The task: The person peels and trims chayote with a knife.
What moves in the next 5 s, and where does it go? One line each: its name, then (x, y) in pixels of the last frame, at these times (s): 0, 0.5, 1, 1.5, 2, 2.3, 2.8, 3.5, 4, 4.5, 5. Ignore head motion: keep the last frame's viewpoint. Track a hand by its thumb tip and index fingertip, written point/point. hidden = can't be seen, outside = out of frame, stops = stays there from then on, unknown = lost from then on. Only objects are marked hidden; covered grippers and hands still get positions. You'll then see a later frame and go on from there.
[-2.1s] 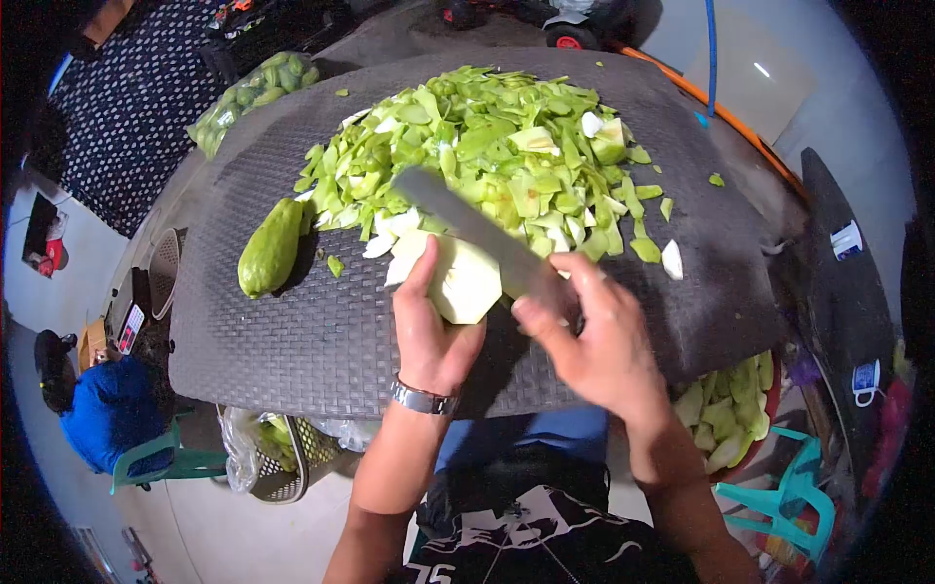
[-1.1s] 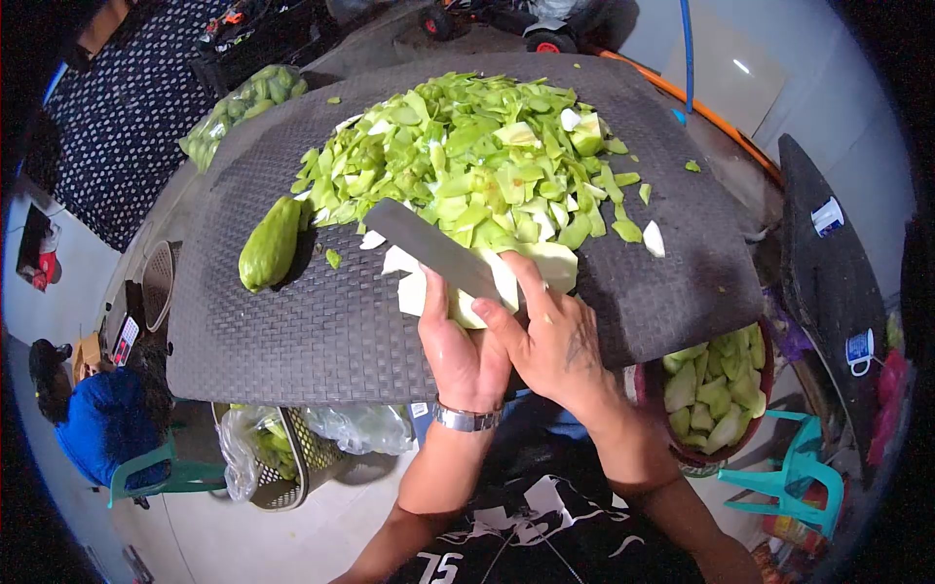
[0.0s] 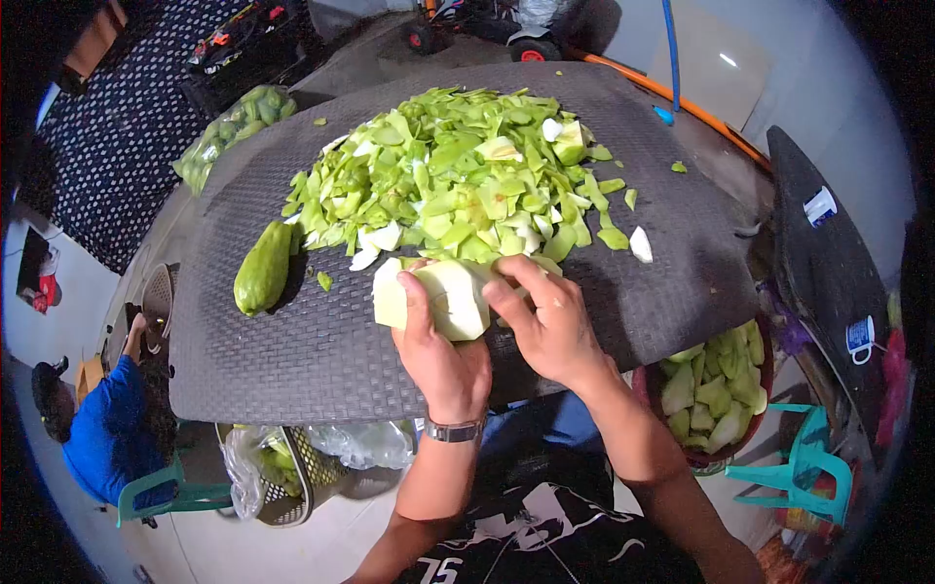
large kitchen knife with black handle: (489, 280) (548, 228) (518, 339) (518, 360) (516, 374) (511, 377) (487, 375) (476, 365) (491, 319) (511, 346) (512, 360)
peeled chayote half: (441, 299) (422, 301) (427, 294) (428, 298) (437, 306) (456, 313) (425, 295) (423, 315) (418, 300) (421, 303) (433, 299)
left hand: (398, 278)/(423, 258) (371, 276)/(420, 253) (375, 272)/(409, 240) (382, 274)/(404, 241) (401, 282)/(432, 253) (408, 284)/(451, 263) (373, 278)/(402, 252) (370, 325)/(376, 286) (368, 286)/(395, 264) (375, 276)/(405, 251) (389, 271)/(425, 247)
right hand: (484, 294)/(496, 265) (560, 231)/(556, 225) (549, 387)/(533, 321) (552, 407)/(534, 349) (541, 412)/(525, 357) (531, 409)/(518, 354) (521, 418)/(511, 365) (508, 401)/(506, 354) (519, 360)/(516, 366) (534, 381)/(546, 392) (527, 388)/(534, 408)

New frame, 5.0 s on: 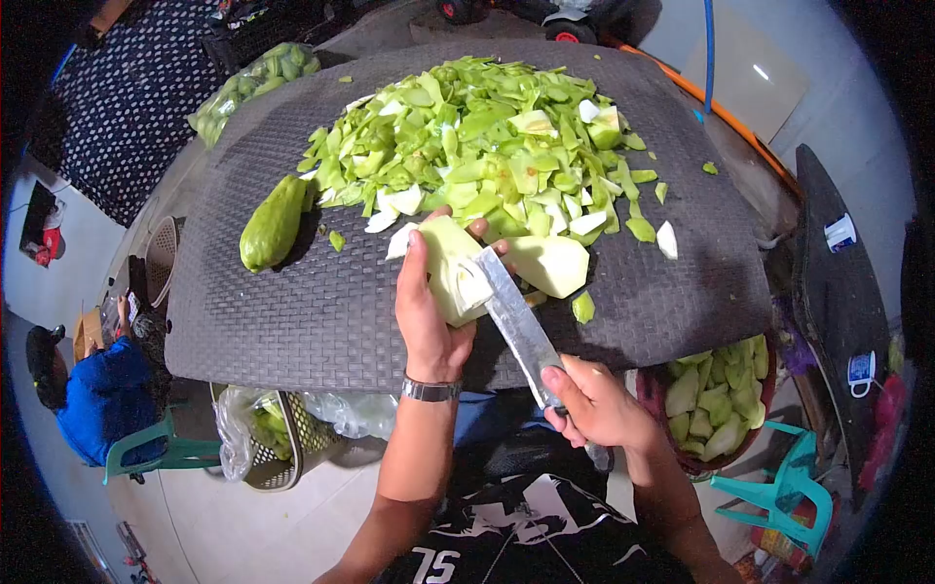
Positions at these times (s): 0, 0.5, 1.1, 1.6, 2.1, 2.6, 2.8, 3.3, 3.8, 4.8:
large kitchen knife with black handle: (530, 343) (518, 339) (586, 260) (555, 331) (532, 352) (523, 371) (534, 349) (605, 301) (619, 261) (662, 295)
peeled chayote half: (454, 270) (454, 260) (455, 274) (457, 282) (459, 286) (467, 283) (478, 300) (480, 309) (491, 329) (619, 416)
left hand: (411, 235)/(451, 213) (408, 241)/(459, 227) (430, 253)/(464, 236) (406, 255)/(448, 236) (413, 260)/(460, 244) (427, 267)/(470, 253) (431, 273)/(476, 263) (458, 269)/(483, 270) (488, 298)/(502, 297) (630, 420)/(633, 409)
right hand: (543, 374)/(547, 395) (543, 354)/(531, 392) (592, 287)/(578, 314) (576, 372)/(586, 385) (548, 391)/(558, 401) (537, 394)/(534, 424) (556, 377)/(547, 419) (608, 329)/(591, 347) (617, 305)/(618, 322) (665, 342)/(661, 356)

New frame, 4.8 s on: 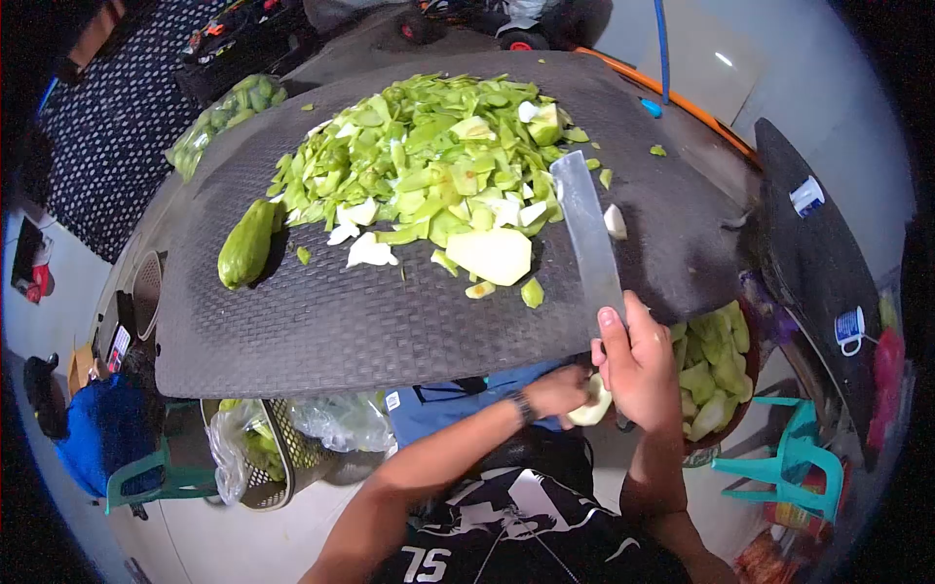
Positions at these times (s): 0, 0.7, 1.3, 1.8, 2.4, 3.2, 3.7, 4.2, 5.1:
large kitchen knife with black handle: (596, 266) (500, 210) (484, 228) (485, 216) (450, 234) (435, 312) (477, 232) (484, 246) (489, 358)
peeled chayote half: (492, 254) (487, 255) (475, 263) (472, 262) (431, 315) (435, 321) (430, 354) (396, 311) (405, 311)
left hand: (600, 402)/(604, 392) (409, 291)/(427, 376) (375, 305)/(420, 347) (354, 312)/(428, 282) (399, 283)/(442, 275) (431, 324)/(422, 298) (410, 339)/(427, 314) (355, 292)/(408, 272) (373, 281)/(426, 263)
right hand: (604, 309)/(605, 325) (496, 267)/(534, 249) (486, 276)/(528, 239) (486, 264)/(508, 241) (462, 280)/(508, 256) (446, 344)/(481, 282) (496, 248)/(506, 251) (490, 287)/(494, 293) (510, 393)/(502, 333)

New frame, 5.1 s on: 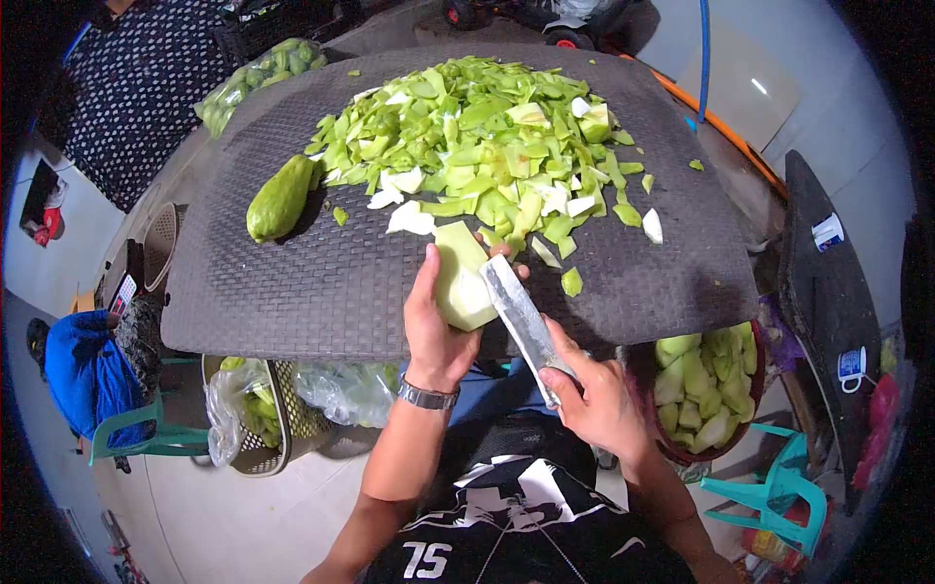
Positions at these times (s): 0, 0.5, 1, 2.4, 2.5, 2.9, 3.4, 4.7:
large kitchen knife with black handle: (532, 339) (524, 344) (507, 338) (496, 332) (494, 330) (544, 310) (579, 286) (574, 262)
peeled chayote half: (463, 279) (486, 290) (454, 272) (461, 285) (461, 283) (437, 276) (467, 314) hidden
left hand: (427, 246)/(481, 235) (452, 253)/(507, 253) (406, 248)/(453, 234) (400, 276)/(450, 254) (402, 275)/(452, 254) (400, 250)/(424, 240) (460, 305)/(482, 282) (363, 399)/(363, 399)
right hand: (547, 376)/(548, 315) (529, 378)/(529, 330) (550, 389)/(522, 340) (540, 382)/(513, 332) (541, 379)/(512, 330) (542, 331)/(534, 318) (578, 292)/(570, 292) (570, 274)/(570, 277)

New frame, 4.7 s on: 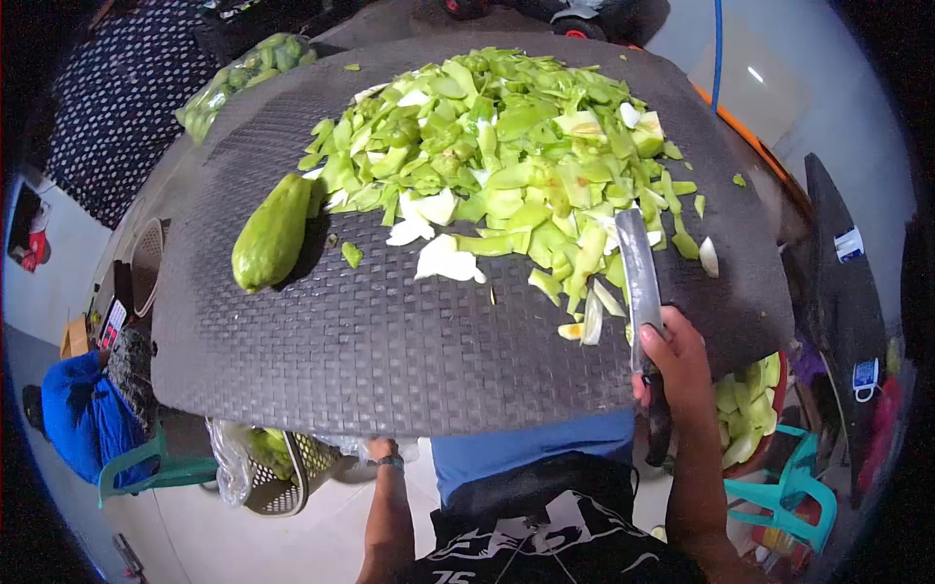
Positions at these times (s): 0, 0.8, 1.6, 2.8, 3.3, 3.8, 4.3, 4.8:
large kitchen knife with black handle: (644, 314) (653, 302) (646, 306) (644, 309) (663, 311) (655, 303) (658, 304) (661, 292)
left hand: (379, 427)/(378, 426) (371, 438)/(364, 440) (331, 431)/(316, 434) (353, 413)/(341, 412) (348, 410)/(335, 406) (347, 405)/(333, 398) (341, 412)/(327, 402) (323, 442)/(308, 424)
right hand: (642, 331)/(637, 329) (646, 328)/(656, 317) (642, 324)/(640, 325) (640, 323)/(635, 321) (656, 338)/(668, 321) (649, 325)/(649, 314) (651, 326)/(657, 321) (668, 321)/(663, 314)

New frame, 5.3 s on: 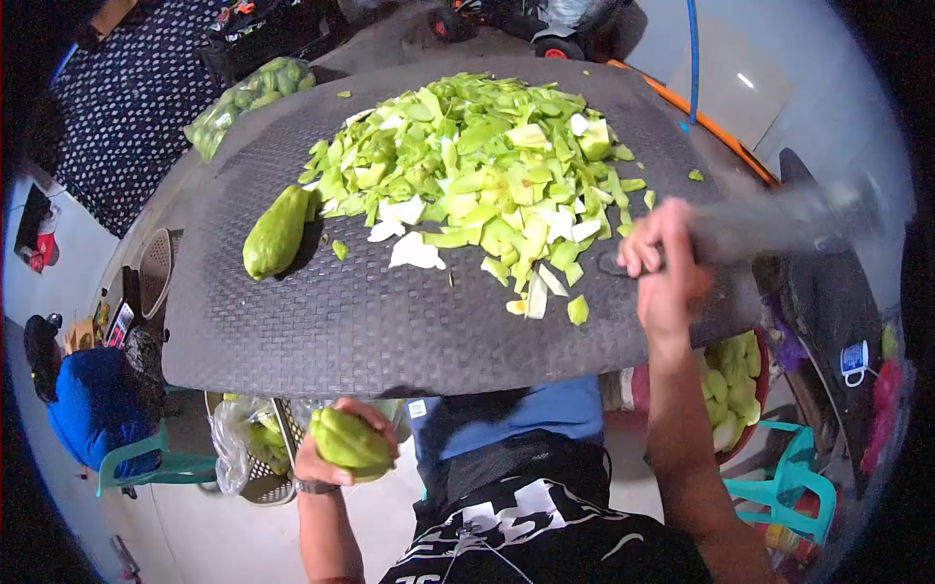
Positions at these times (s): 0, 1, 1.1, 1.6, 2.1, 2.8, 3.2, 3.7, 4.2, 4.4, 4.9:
large kitchen knife with black handle: (745, 229) (466, 231) (465, 232) (468, 240) (468, 191) (532, 148) (482, 198) (471, 214) (478, 203) (468, 225) (477, 163)
whole green chayote: (351, 442) (484, 197) (483, 200) (481, 208) (506, 235) (469, 180) (485, 195) (488, 209) (486, 208) (488, 202) (487, 218)
left hand: (347, 485)/(372, 425) (508, 224)/(476, 185) (502, 228)/(477, 185) (516, 239)/(471, 191) (510, 258)/(499, 204) (434, 170)/(452, 166) (445, 178)/(477, 184) (459, 187)/(486, 193) (457, 178)/(496, 199) (458, 174)/(495, 192) (459, 176)/(490, 194)
right hand: (653, 197)/(643, 221) (485, 262)/(507, 162) (484, 259)/(503, 166) (490, 261)/(497, 167) (510, 223)/(508, 191) (555, 162)/(539, 184) (504, 230)/(527, 157) (496, 244)/(522, 166) (509, 228)/(524, 160) (495, 253)/(520, 168) (524, 194)/(526, 184)

